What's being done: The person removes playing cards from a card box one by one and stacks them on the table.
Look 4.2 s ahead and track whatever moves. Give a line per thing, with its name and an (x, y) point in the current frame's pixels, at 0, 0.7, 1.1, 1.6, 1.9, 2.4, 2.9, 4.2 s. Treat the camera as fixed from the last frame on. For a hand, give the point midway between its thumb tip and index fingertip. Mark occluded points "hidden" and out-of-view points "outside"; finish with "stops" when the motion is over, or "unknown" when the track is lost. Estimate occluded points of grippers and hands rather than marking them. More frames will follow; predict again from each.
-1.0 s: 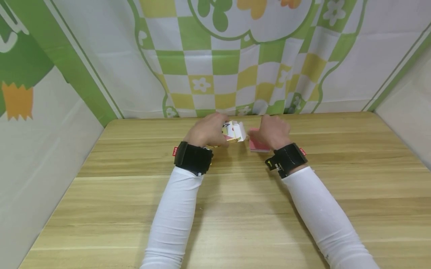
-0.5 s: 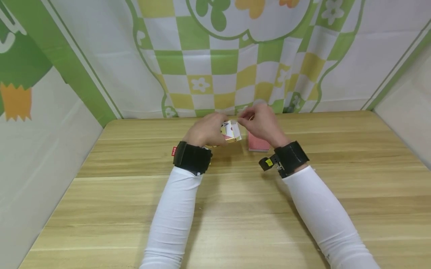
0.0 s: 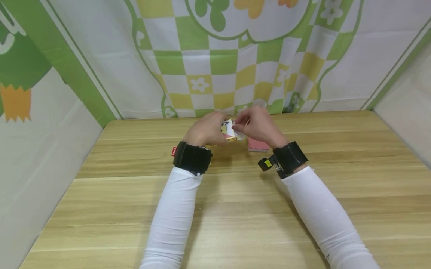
right hand: (229, 128) (234, 135) (234, 136) (236, 136) (237, 136) (235, 136) (241, 133) (233, 137)

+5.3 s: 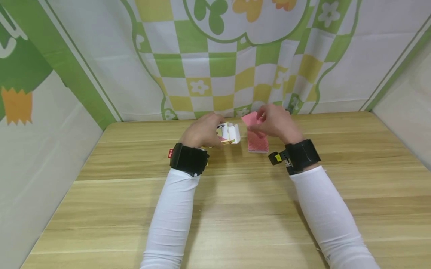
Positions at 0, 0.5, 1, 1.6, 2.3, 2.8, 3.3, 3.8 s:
red-backed playing card: (253, 123) (253, 129) (254, 135) (254, 137) (254, 139) stops
right hand: (246, 125) (246, 131) (247, 131) (247, 134) (247, 137) (246, 139) (246, 139) (247, 134)

